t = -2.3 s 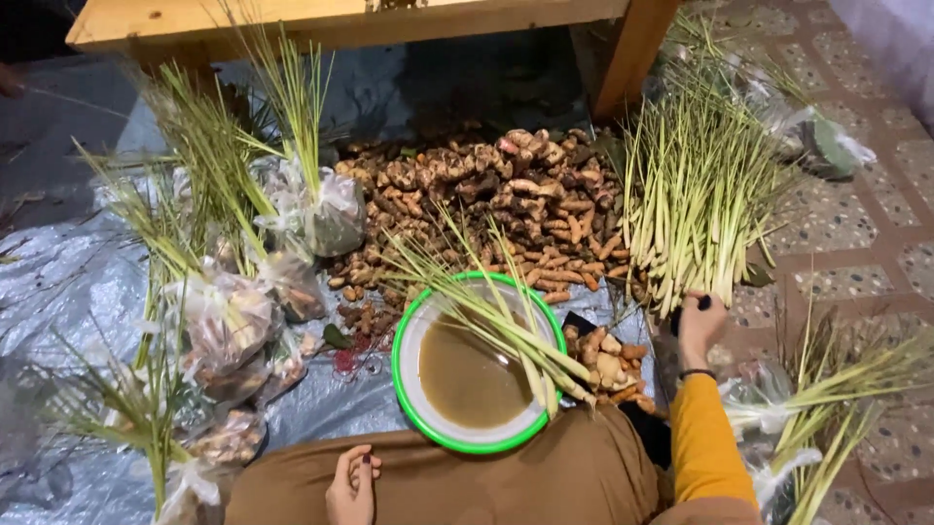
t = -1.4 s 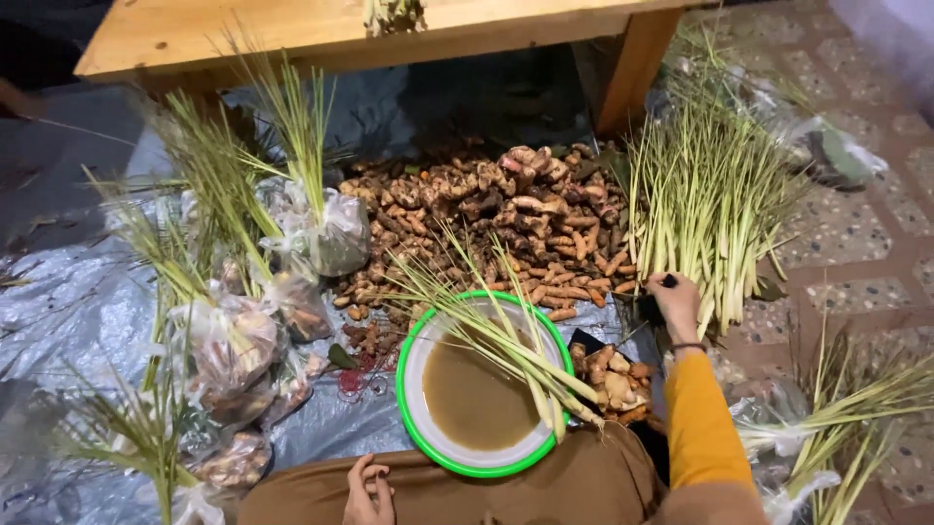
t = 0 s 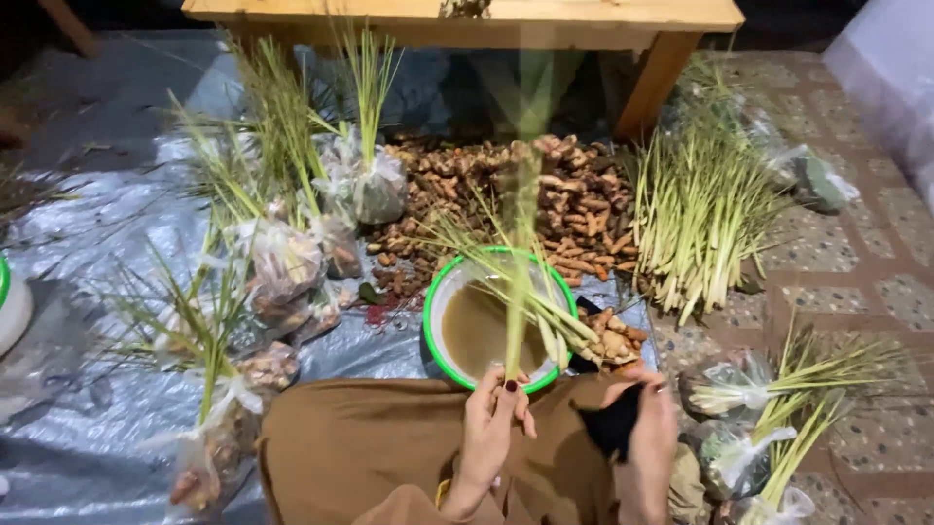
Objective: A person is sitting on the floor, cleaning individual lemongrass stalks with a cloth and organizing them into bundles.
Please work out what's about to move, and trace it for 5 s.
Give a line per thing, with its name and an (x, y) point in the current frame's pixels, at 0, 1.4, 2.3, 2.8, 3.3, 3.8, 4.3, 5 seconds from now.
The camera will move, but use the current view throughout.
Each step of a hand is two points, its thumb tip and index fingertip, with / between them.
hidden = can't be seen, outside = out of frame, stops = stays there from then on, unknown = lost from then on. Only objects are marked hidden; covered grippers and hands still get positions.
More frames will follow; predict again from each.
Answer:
black cloth: (610, 423) (533, 412) (592, 391) (597, 392) (604, 392) (633, 391) (631, 386) (640, 371)
single lemongrass stalk: (522, 255) (599, 299) (576, 403) (589, 393) (591, 401) (603, 418) (604, 415) (526, 389)
left hand: (514, 387)/(527, 384) (504, 426)/(524, 428) (487, 465)/(500, 497) (520, 458)/(524, 475) (523, 471)/(524, 494) (519, 495)/(515, 517) (523, 500)/(520, 520) (468, 463)/(470, 489)
right hand: (650, 384)/(623, 377) (537, 399)/(524, 398) (597, 375)/(588, 369) (597, 376)/(591, 368) (617, 376)/(612, 371) (644, 376)/(643, 371) (641, 370)/(640, 362) (674, 369)/(648, 357)

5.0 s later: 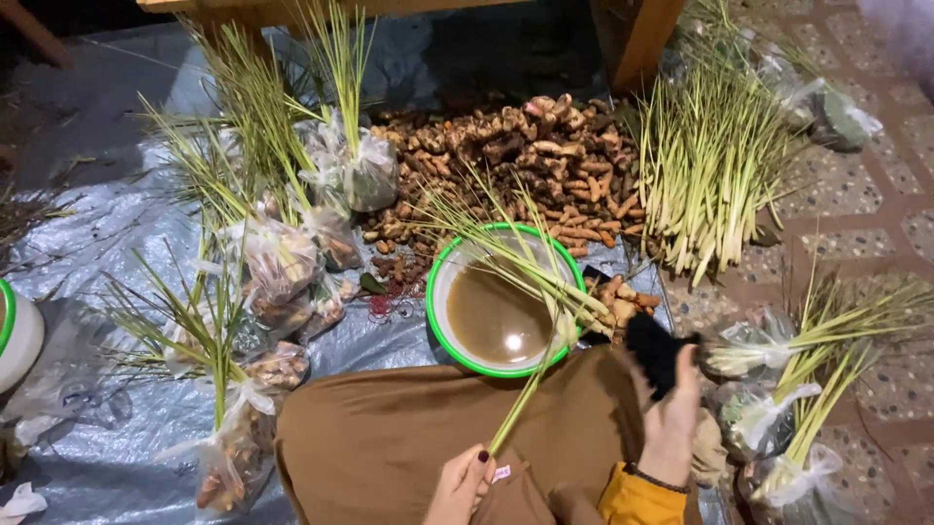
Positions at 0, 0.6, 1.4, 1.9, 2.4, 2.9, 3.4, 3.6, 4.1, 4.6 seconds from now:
black cloth: (655, 351) (569, 371) (620, 375) (642, 370) (672, 371) (723, 387) (510, 413) (525, 411) (527, 399) (564, 387)
single lemongrass stalk: (537, 376) (567, 374) (605, 390) (618, 397) (630, 401) (472, 421) (461, 388) (475, 376) (435, 385) (519, 409)
left hand: (483, 455)/(486, 481) (522, 449)/(526, 473) (544, 461)/(545, 487) (548, 474)/(547, 490) (533, 473)/(534, 476) (462, 423)/(457, 420) (466, 391)/(464, 375) (422, 397)/(370, 369) (438, 376)/(455, 356) (522, 421)/(529, 397)
right hand: (690, 348)/(663, 336) (575, 371)/(559, 359) (629, 361)/(624, 366) (660, 356)/(654, 350) (690, 360)/(690, 356) (737, 387)/(740, 391) (517, 426)/(492, 386) (510, 414)/(500, 387) (527, 393)/(518, 382) (611, 372)/(562, 344)

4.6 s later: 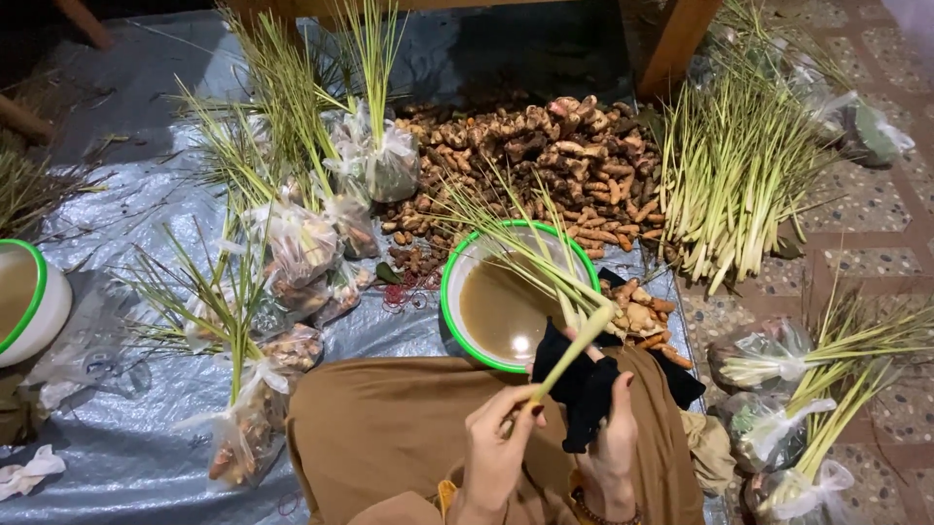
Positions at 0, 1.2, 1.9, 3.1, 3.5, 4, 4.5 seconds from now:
black cloth: (576, 382) (600, 419) (604, 416) (612, 413) (590, 418) (588, 412) (604, 413)
single lemongrass stalk: (531, 401) (528, 433) (531, 432) (526, 441) (522, 435) stops
left hand: (534, 413)/(542, 390) (527, 445)/(536, 427) (527, 443)/(538, 432) (542, 447)/(543, 430) (534, 436)/(538, 425) stops
right hand: (625, 369)/(576, 340) (591, 396)/(612, 344) (608, 389)/(614, 369) (636, 381)/(619, 350) (581, 389)/(601, 343) (575, 391)/(599, 345) (619, 380)/(606, 352)

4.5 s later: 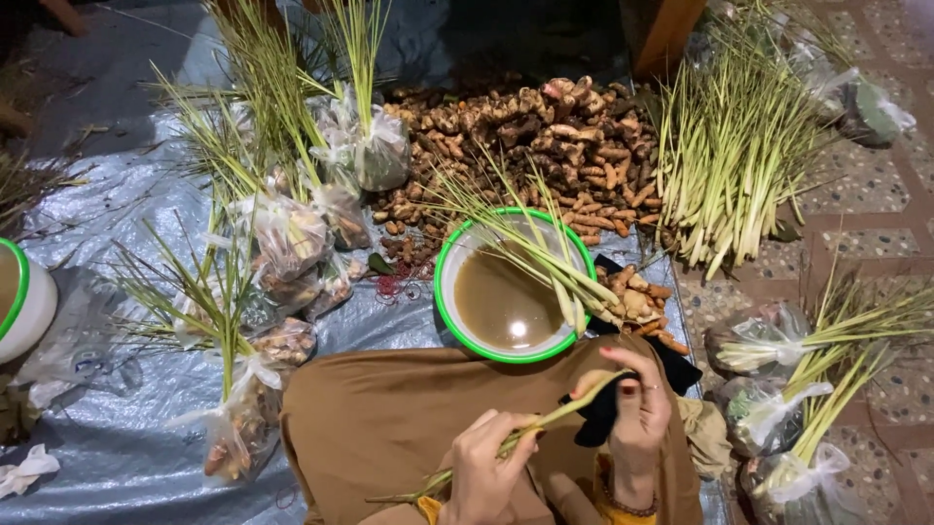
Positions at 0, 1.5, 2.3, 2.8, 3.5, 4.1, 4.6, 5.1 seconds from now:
black cloth: (603, 411) (584, 418) (580, 413) (589, 409) (575, 410) (592, 415) stops
left hand: (535, 438)/(536, 423) (524, 430)/(526, 412) (519, 426)/(522, 410) (521, 426)/(524, 411) stops
right hand: (618, 379)/(604, 349) (578, 389)/(594, 349) (575, 382)/(584, 351) (588, 376)/(584, 350) (556, 388)/(586, 338) (610, 385)/(601, 351) (614, 377)/(597, 364) (606, 376)/(592, 360)

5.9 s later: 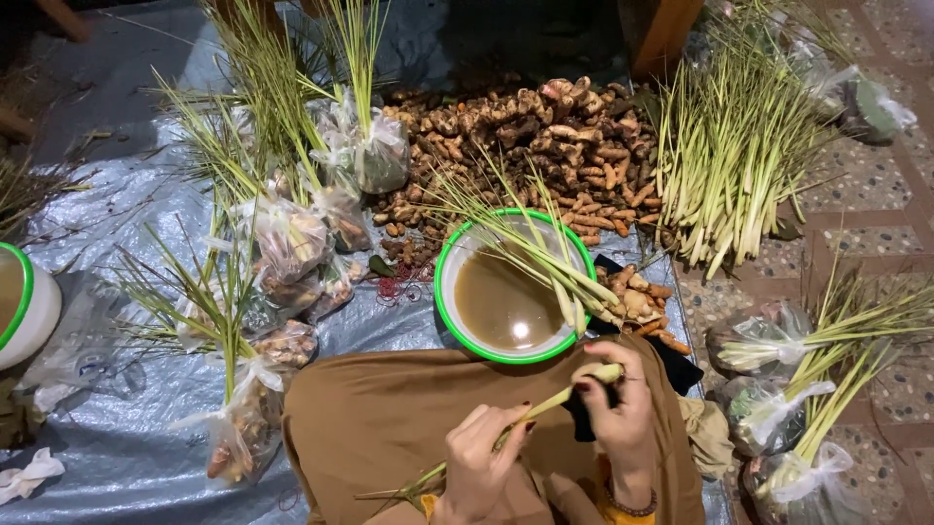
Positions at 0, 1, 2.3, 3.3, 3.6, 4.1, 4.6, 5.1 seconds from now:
black cloth: (588, 410) (589, 404) (697, 383) (621, 340) (610, 348) (615, 333) stops
single lemongrass stalk: (514, 424) (512, 426) (595, 320) (556, 263) hidden hidden hidden hidden
left hand: (525, 426)/(527, 411) (525, 427)/(526, 412) (504, 415)/(505, 394) (543, 306)/(541, 297) (565, 290)/(540, 291) (566, 296)/(543, 286) (562, 297)/(547, 284) (556, 297)/(546, 282)
right hand: (591, 375)/(590, 350) (607, 365)/(585, 362) (744, 361)/(724, 349) (626, 310)/(633, 302) (604, 315)/(609, 305) (607, 303)/(612, 294) (607, 306)/(615, 293) (610, 305)/(613, 303)

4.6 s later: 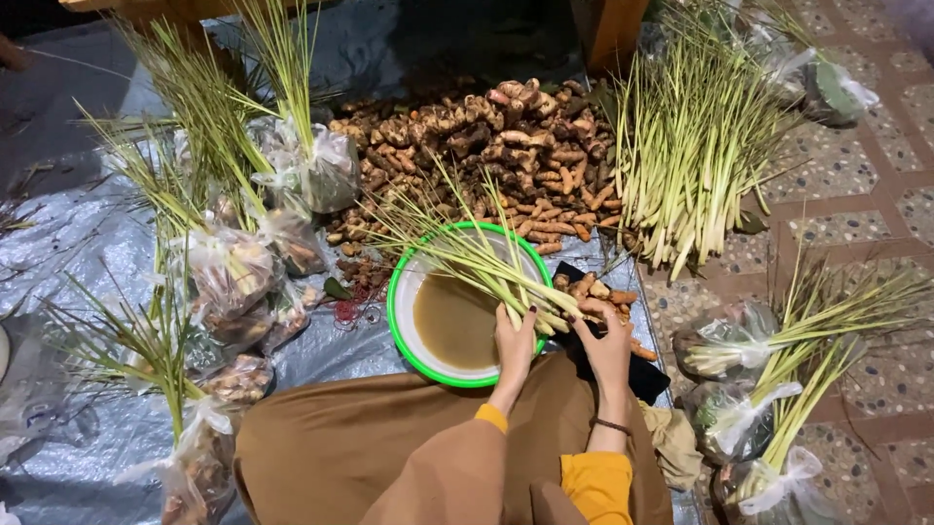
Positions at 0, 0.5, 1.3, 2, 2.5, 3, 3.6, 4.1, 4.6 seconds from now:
black cloth: (587, 344) (588, 348) (594, 367) (554, 381) (559, 386) (559, 381) (649, 371) (690, 300) (691, 280)
left hand: (531, 313)/(516, 300) (525, 314)/(515, 298) (498, 309)/(518, 311) (492, 307)/(520, 304) (517, 309)/(525, 305) (515, 314)/(526, 311) (488, 322)/(498, 327) (596, 425)/(608, 418) (590, 413)/(604, 414)
right hand: (576, 322)/(583, 308) (579, 320)/(582, 318) (598, 334)/(591, 331) (544, 357)/(550, 351) (551, 350)/(549, 352) (557, 349)/(552, 348) (676, 332)/(649, 331) (713, 281)/(710, 271) (702, 254)/(724, 251)

